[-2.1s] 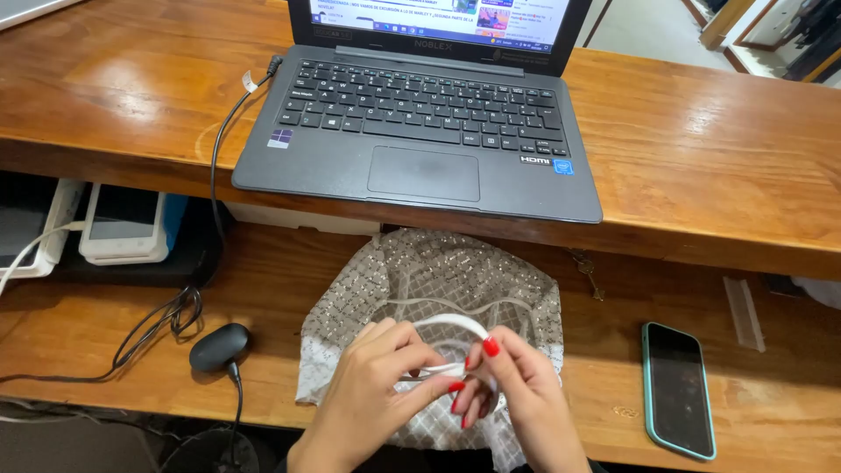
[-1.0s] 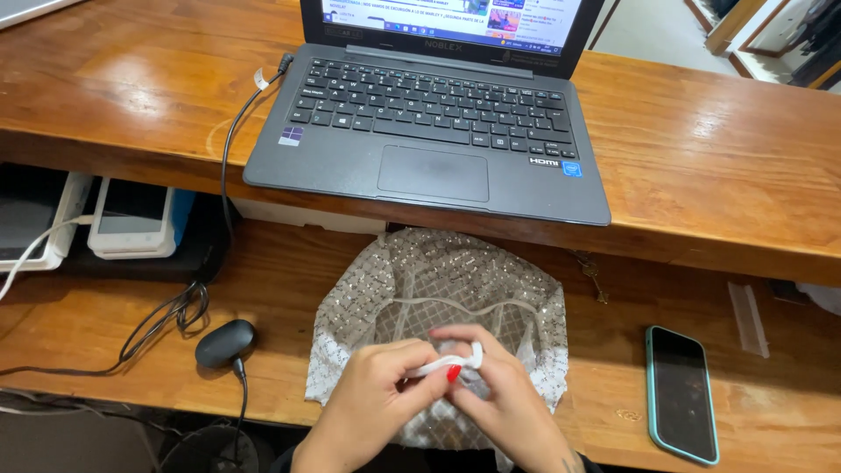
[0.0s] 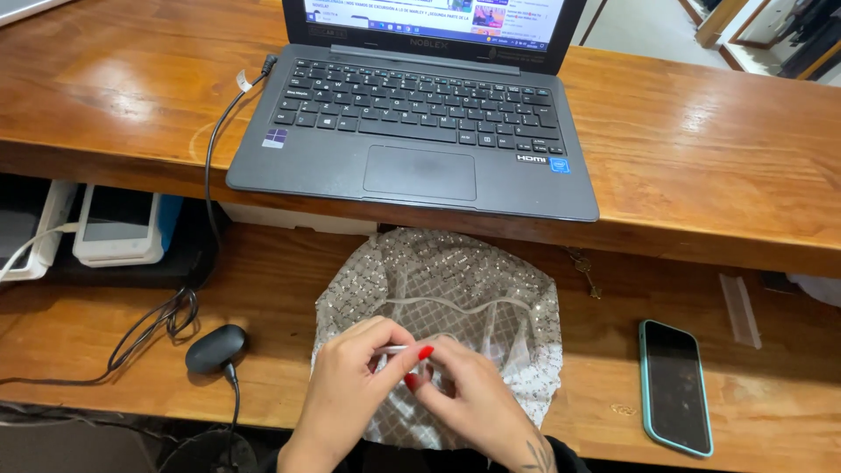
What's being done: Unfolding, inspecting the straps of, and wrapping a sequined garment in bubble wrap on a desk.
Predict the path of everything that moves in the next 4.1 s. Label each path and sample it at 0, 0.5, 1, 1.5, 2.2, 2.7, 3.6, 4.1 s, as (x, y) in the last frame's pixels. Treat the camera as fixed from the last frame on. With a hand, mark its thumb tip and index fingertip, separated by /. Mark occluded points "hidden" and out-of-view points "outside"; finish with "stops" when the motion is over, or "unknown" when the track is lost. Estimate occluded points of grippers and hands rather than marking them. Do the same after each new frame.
left hand: (421, 347)/(411, 367) (424, 349)/(421, 324) (425, 351)/(415, 367) (412, 321)/(410, 304) (452, 358)/(444, 324) (441, 351)/(441, 327) (439, 346)/(447, 341) (431, 335)/(442, 343)
right hand: (417, 380)/(406, 371) (437, 340)/(441, 378) (437, 342)/(427, 358) (422, 358)/(423, 380) (455, 330)/(450, 331) (450, 330)/(449, 329) (451, 352)/(462, 345) (456, 340)/(442, 339)

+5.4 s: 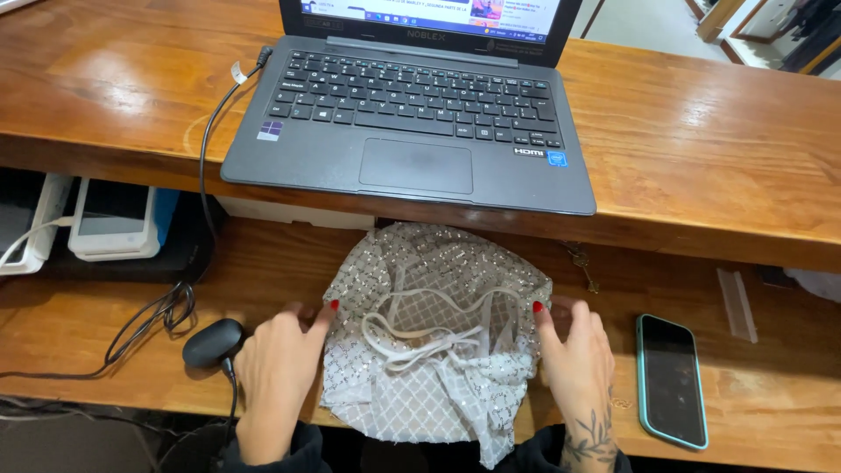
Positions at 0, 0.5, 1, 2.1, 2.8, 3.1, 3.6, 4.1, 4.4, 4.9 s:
white sequined garment with straps: (434, 335) (452, 340) (458, 343) (462, 330) (417, 326) (413, 336) (434, 320) (467, 379) (437, 347) (435, 335)
left hand: (330, 306)/(312, 324) (447, 332)/(459, 292) (405, 330)/(390, 296) (370, 347)/(352, 333) (383, 336)/(404, 336) (418, 319)/(426, 327) (463, 380)/(479, 367) (280, 405)/(279, 363) (317, 296)/(314, 271) (381, 332)/(380, 326)
right hand: (542, 308)/(559, 322) (510, 340)/(501, 298) (501, 316)/(521, 306) (530, 357)/(534, 339) (475, 350)/(472, 325) (438, 350)/(433, 330) (510, 346)/(494, 322) unknown

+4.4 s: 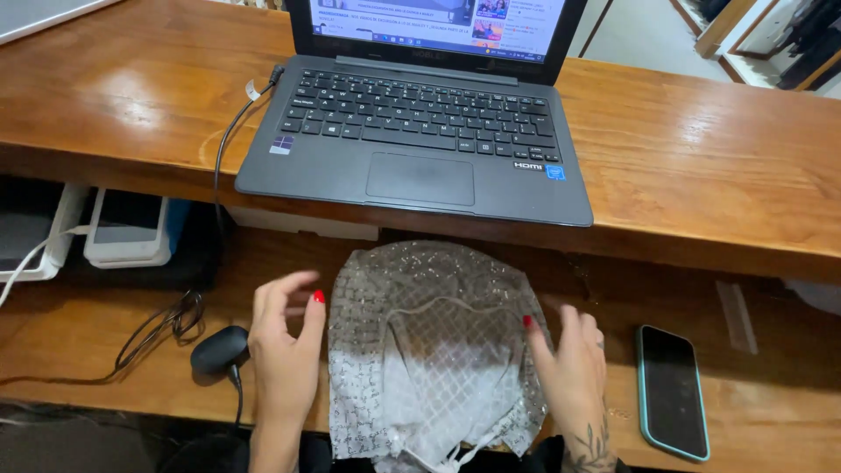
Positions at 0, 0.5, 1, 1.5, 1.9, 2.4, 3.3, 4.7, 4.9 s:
white sequined garment with straps: (436, 355) (435, 343) (434, 340) (437, 341) (437, 341) (437, 342) (433, 339) (445, 359) (447, 368)
left hand: (321, 303)/(318, 279) (381, 339)/(381, 334) (456, 436)/(459, 426) (440, 333)/(440, 334) (444, 346)/(450, 328) (441, 345)/(441, 347) (373, 305)/(389, 333) (165, 309)/(181, 269) (116, 334)/(112, 306)
right hand: (533, 326)/(548, 314) (503, 337)/(501, 335) (505, 335)/(503, 330) (450, 353)/(448, 331) (455, 344)/(453, 326) (453, 344)/(451, 338) (455, 381)/(449, 388) (761, 383)/(785, 373) (777, 407)/(805, 402)

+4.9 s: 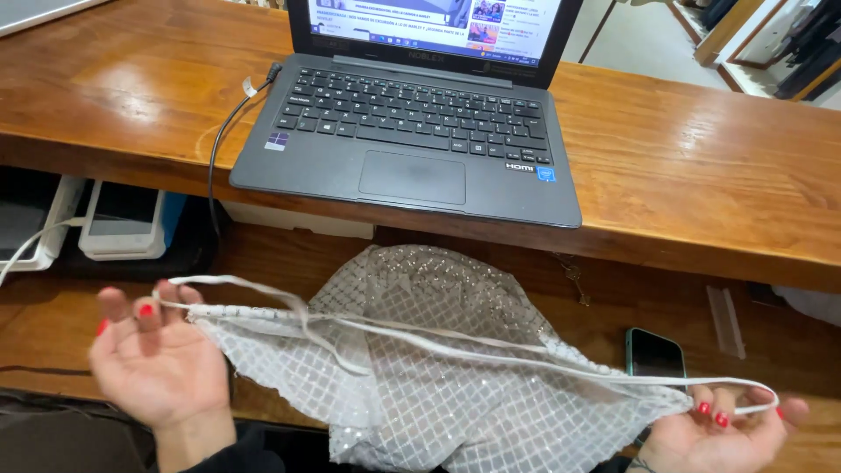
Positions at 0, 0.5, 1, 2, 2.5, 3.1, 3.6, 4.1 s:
white sequined garment with straps: (440, 361) (438, 372) (422, 372) (434, 352) (433, 344) stops
left hand: (115, 321)/(111, 294) (81, 344)/(56, 325) (202, 321)/(195, 299) (420, 335)/(425, 300) (466, 383)/(450, 377) (448, 353)/(443, 357) (455, 367)/(458, 369) (433, 357)/(434, 389)
right hand: (766, 408)/(794, 403) (802, 414)/(832, 409) (669, 338)/(668, 315) (469, 357)/(457, 309) (463, 349)/(443, 322) (473, 337)/(452, 330) (481, 333)/(461, 320) (465, 377)/(443, 361)

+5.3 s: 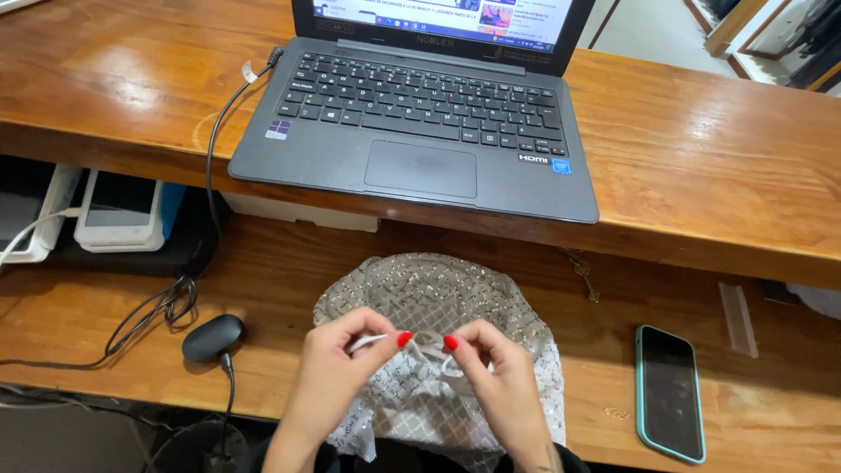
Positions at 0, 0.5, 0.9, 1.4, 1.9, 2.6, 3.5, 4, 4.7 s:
left hand: (401, 344)/(400, 350) (477, 401)/(459, 404) (443, 361)/(448, 372) (438, 372)/(446, 370) (424, 375)/(441, 362) (449, 385)/(443, 334) (445, 366)/(437, 369) (430, 346)/(442, 357) (425, 353)/(436, 349)
right hand: (456, 343)/(447, 352) (505, 355)/(484, 340) (437, 353)/(430, 347) (481, 323)/(454, 318) (400, 412)/(384, 412) (453, 337)/(438, 338) (474, 323)/(453, 326) (429, 357)/(442, 348) (448, 355)/(445, 333)

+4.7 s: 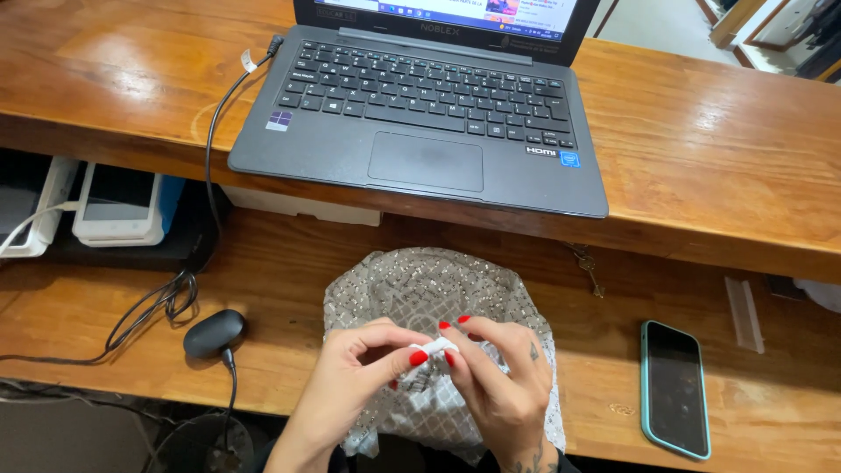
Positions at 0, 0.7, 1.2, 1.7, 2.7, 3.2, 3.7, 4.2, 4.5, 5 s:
white sequined garment with straps: (440, 347) (439, 359) (441, 359) (388, 353) (429, 378) (401, 346) (403, 342) (407, 326) (428, 339) (535, 415)
left hand: (427, 350)/(438, 346) (343, 325)/(346, 327) (356, 340)/(337, 343) (312, 287)/(305, 284) (381, 374)/(402, 311) (322, 366)/(352, 372) (372, 359)/(333, 327) (422, 356)/(422, 345) (445, 398)/(448, 352) (448, 439)/(445, 415)
right hand: (450, 353)/(447, 330) (528, 349)/(526, 353) (531, 353)/(536, 341) (423, 355)/(404, 321) (490, 344)/(480, 311) (453, 360)/(463, 386) (461, 339)/(458, 358) (447, 330)/(429, 341) (476, 340)/(466, 323) (694, 426)/(659, 411)

